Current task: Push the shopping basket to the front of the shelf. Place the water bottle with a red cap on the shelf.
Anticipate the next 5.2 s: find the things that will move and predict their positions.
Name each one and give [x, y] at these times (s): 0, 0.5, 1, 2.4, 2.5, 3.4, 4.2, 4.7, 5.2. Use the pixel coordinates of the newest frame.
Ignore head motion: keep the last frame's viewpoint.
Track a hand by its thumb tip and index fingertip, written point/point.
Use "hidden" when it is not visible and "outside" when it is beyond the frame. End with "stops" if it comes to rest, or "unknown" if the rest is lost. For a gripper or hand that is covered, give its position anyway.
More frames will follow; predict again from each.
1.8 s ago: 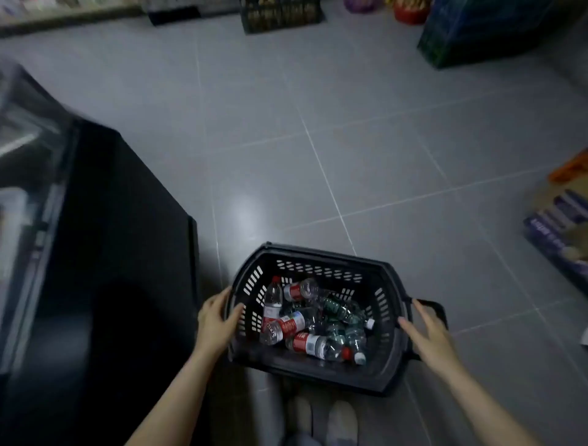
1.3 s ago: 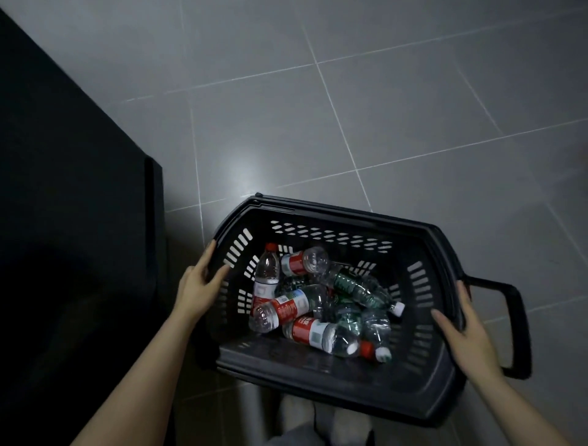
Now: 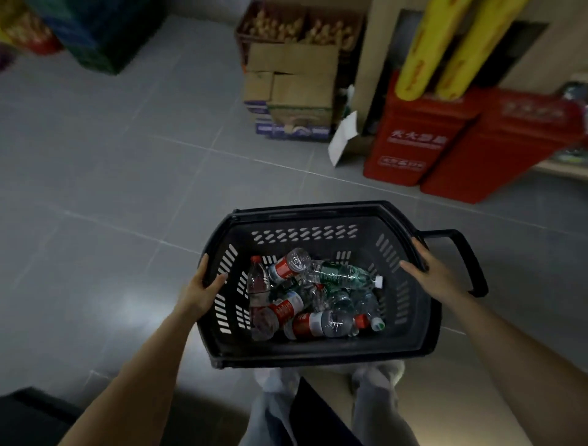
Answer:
black plastic shopping basket: [320, 285] outside outside outside outside outside stops
red-capped water bottle: [285, 310] [285, 310] [285, 310] [285, 310] [285, 310] outside outside outside outside
red-capped water bottle: [323, 325] [323, 325] [323, 325] [323, 325] [323, 325] outside outside outside outside
left hand: [226, 272]/[207, 253] [407, 240]/[385, 221] [540, 198]/[515, 175] [582, 165]/[562, 146] [577, 165]/[559, 146] [582, 195]/[570, 178] outside outside outside
right hand: [397, 258]/[409, 234] outside outside outside outside outside outside outside outside

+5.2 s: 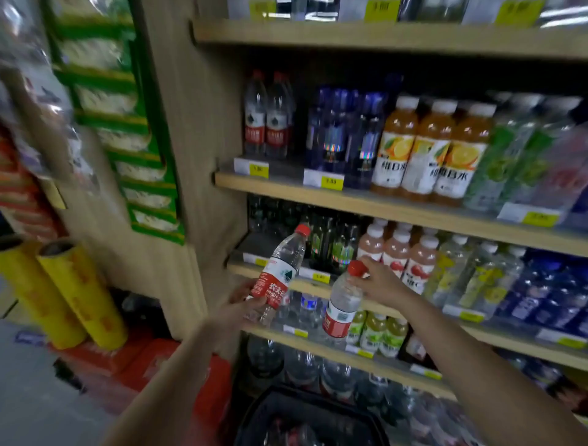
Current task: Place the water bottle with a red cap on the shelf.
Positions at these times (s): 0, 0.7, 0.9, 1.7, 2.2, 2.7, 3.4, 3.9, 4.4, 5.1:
red-capped water bottle: [277, 275] [245, 133] [248, 103] [246, 118] [234, 111] [234, 111] [243, 119] [244, 123] [244, 123] [246, 116]
red-capped water bottle: [343, 302] [318, 189] [306, 181] [292, 182] [295, 163] [295, 125] [281, 126] [278, 126] [269, 118] [273, 110]
left hand: [273, 302]/[263, 285] [277, 175]/[268, 154] [270, 151]/[257, 122] [260, 162]/[251, 136] [292, 213]/[293, 181] [295, 175]/[286, 152] [253, 146]/[234, 133] [243, 173]/[236, 152] [245, 176]/[236, 151] [240, 160]/[236, 139]
right hand: [344, 275]/[347, 267] [330, 156]/[336, 155] [318, 150]/[329, 152] [301, 146]/[311, 144] [297, 121]/[306, 121] [275, 159]/[290, 137] [268, 143]/[280, 135] [264, 149]/[284, 138] [251, 133]/[268, 120] [243, 129]/[257, 104]

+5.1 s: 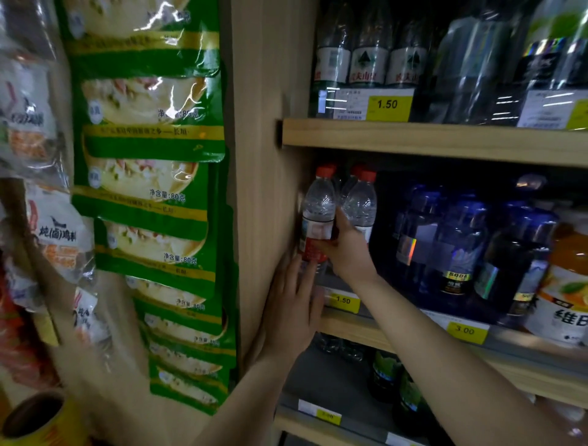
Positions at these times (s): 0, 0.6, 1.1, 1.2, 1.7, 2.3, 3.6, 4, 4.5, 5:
red-capped water bottle: [360, 213] [352, 224] [349, 220] stops
red-capped water bottle: hidden hidden hidden hidden outside outside outside outside outside [358, 282]
left hand: [320, 287]/[313, 255] [316, 261]/[326, 237] [351, 289]/[350, 271] [382, 330]/[383, 312] outside outside outside outside outside/[352, 445] [385, 265]/[356, 206]
right hand: [317, 238]/[335, 204] [353, 241]/[364, 233] [393, 278]/[405, 247] [425, 318]/[429, 285] outside outside outside outside outside outside

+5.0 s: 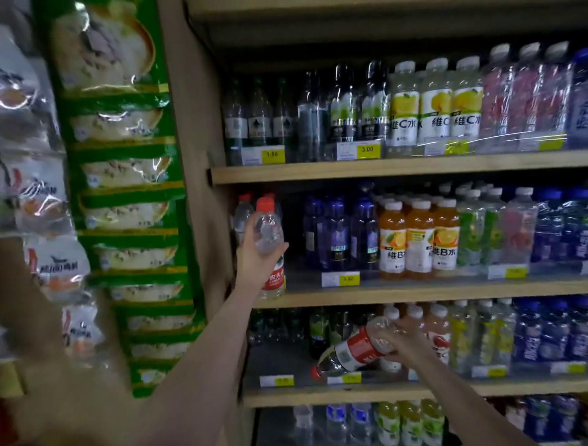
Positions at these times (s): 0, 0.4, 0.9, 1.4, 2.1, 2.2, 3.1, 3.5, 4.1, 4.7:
red-capped water bottle: [269, 246] [261, 228] [247, 234] [248, 237] [248, 237] [249, 235] [243, 241] stops
red-capped water bottle: [356, 350] [335, 337] [331, 338] [359, 333] [353, 278] [342, 263] [279, 223] [268, 235] stops
left hand: [287, 242]/[264, 212] [278, 227]/[255, 201] [266, 238]/[237, 216] [338, 367]/[334, 321] [309, 263]/[293, 217] [279, 260]/[256, 226] [256, 273]/[234, 252] [257, 287]/[237, 267] [273, 283]/[266, 259] outside/[389, 435]
right hand: [371, 331]/[379, 323] [354, 322]/[364, 318] [350, 324]/[357, 318] [384, 322]/[388, 316] [353, 316]/[358, 300] [335, 296]/[342, 281] [269, 252]/[281, 232] [259, 262]/[270, 249] [285, 263]/[298, 244] outside/[440, 434]

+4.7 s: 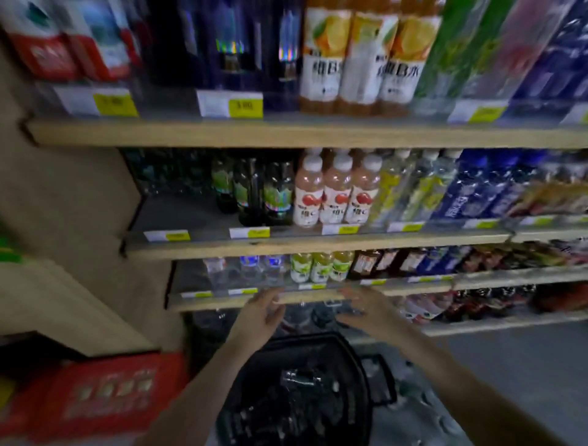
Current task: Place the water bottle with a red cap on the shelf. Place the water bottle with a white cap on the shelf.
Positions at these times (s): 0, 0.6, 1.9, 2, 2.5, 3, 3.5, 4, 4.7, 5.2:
white-capped water bottle with green label: [303, 379] [303, 379] [278, 389] [280, 389] [281, 384] [274, 346] [245, 296] [177, 212] [151, 185] [133, 187]
white-capped water bottle with green label: hidden hidden [320, 385] [320, 386] [323, 387] [322, 349] [312, 295] [273, 248] [239, 246] [230, 250]
left hand: [282, 308]/[285, 289] [295, 378]/[290, 365] [270, 411]/[260, 390] [272, 410]/[262, 388] [274, 406]/[263, 387] [271, 373]/[249, 351] [245, 321]/[216, 304] [185, 239]/[157, 219] [176, 210]/[155, 192] [173, 210]/[143, 194]
right hand: [334, 314]/[335, 288] [322, 381]/[325, 362] [314, 397]/[318, 380] [317, 397]/[318, 383] [321, 389]/[318, 381] [320, 332]/[311, 335] [302, 282]/[301, 282] [263, 233]/[260, 231] [234, 229]/[231, 234] [225, 233]/[227, 237]

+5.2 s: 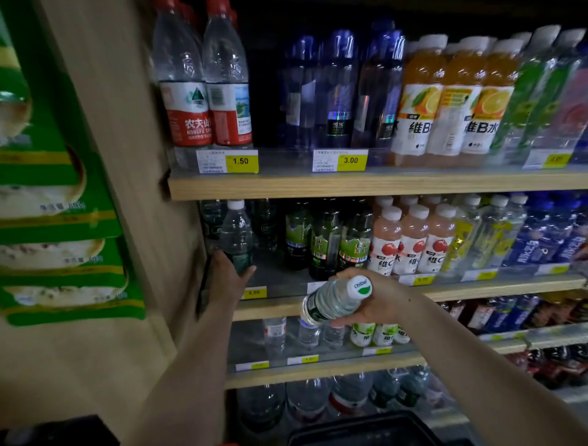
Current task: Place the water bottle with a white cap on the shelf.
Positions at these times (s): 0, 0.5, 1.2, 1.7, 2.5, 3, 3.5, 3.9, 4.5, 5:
white-capped water bottle with green label: [236, 239] [239, 243] [233, 239] [232, 240] [231, 240] [208, 237] [209, 238] [208, 238] [208, 238] [213, 225]
white-capped water bottle with green label: [334, 300] [332, 310] [280, 240] [266, 240] [270, 238] [270, 238] [269, 235] [261, 230] [245, 222] [246, 218]
left hand: [256, 265]/[225, 250] [330, 341]/[318, 312] [256, 270]/[219, 250] [248, 268]/[218, 250] [234, 318]/[214, 299] [233, 318]/[214, 298] [231, 284]/[224, 268] [229, 296]/[220, 278] [230, 302]/[214, 280] [230, 301]/[218, 285]
right hand: [335, 279]/[328, 286] [332, 279]/[321, 298] [271, 268]/[280, 240] [257, 262]/[271, 241] [222, 277]/[243, 266] [200, 270]/[224, 253] [251, 269]/[278, 257] [247, 264]/[262, 249] [224, 252]/[241, 239] [210, 248]/[223, 242]

